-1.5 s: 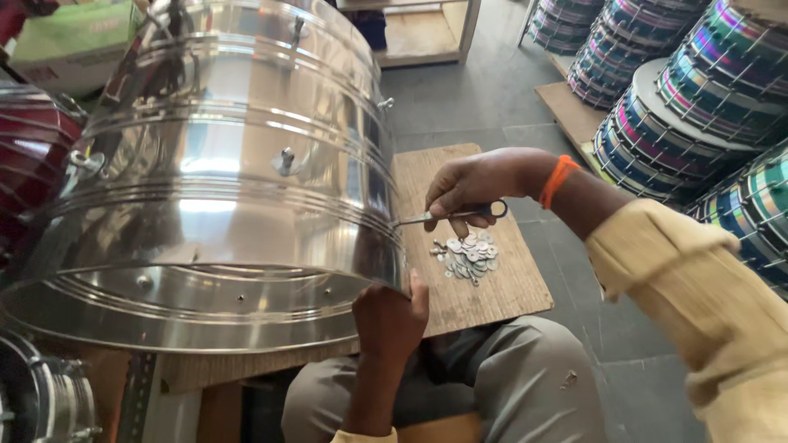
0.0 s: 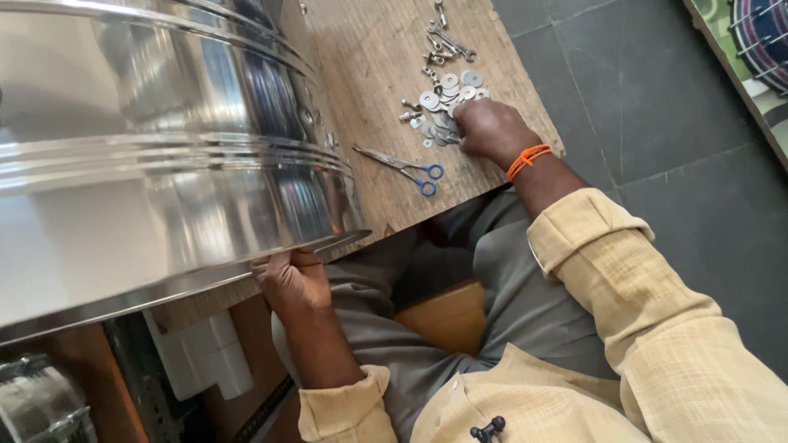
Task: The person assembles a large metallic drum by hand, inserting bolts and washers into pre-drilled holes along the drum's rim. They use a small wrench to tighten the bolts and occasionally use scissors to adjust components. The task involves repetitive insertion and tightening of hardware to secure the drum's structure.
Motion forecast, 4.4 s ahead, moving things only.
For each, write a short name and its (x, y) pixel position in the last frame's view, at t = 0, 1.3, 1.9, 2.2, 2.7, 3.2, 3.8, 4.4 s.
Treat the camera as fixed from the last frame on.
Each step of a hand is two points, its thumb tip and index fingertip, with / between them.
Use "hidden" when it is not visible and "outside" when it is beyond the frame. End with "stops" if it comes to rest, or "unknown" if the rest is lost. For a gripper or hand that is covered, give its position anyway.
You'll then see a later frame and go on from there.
small steel bolt: hidden (358, 297) (356, 283) (355, 277) (350, 251) (407, 204) (414, 212) (414, 232)
flat metal washer: hidden (311, 286) hidden hidden hidden hidden hidden (399, 229)
left hand: (281, 237)/(268, 223) (283, 269)/(287, 252) (333, 282)/(342, 268) (280, 304)/(284, 285) (316, 282)/(320, 266) (418, 240)/(410, 231) (421, 221)/(418, 232) (394, 241)/(395, 236)
right hand: (469, 143)/(464, 131) (379, 297)/(367, 286) (351, 289)/(350, 285) (375, 276)/(365, 270) (370, 246)/(360, 240) (420, 210)/(411, 198) (431, 218)/(421, 207) (427, 236)/(426, 227)

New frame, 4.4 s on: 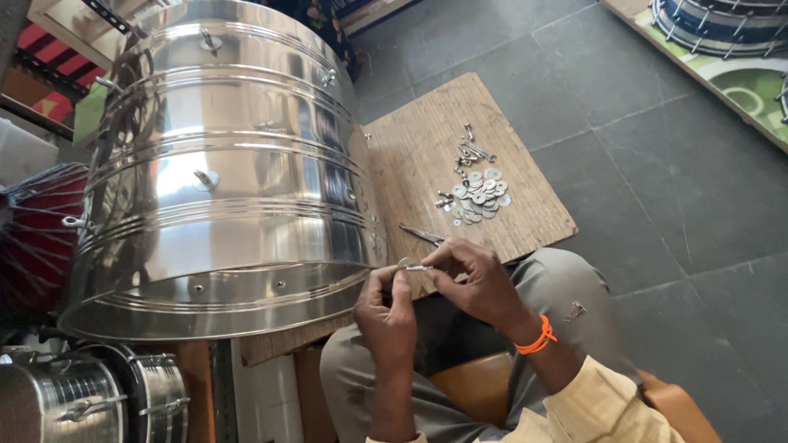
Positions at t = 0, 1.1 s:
small steel bolt: (420, 268) (371, 177)
left hand: (402, 272)/(404, 269) (347, 295)/(344, 278)
right hand: (430, 272)/(429, 265) (384, 179)/(370, 168)

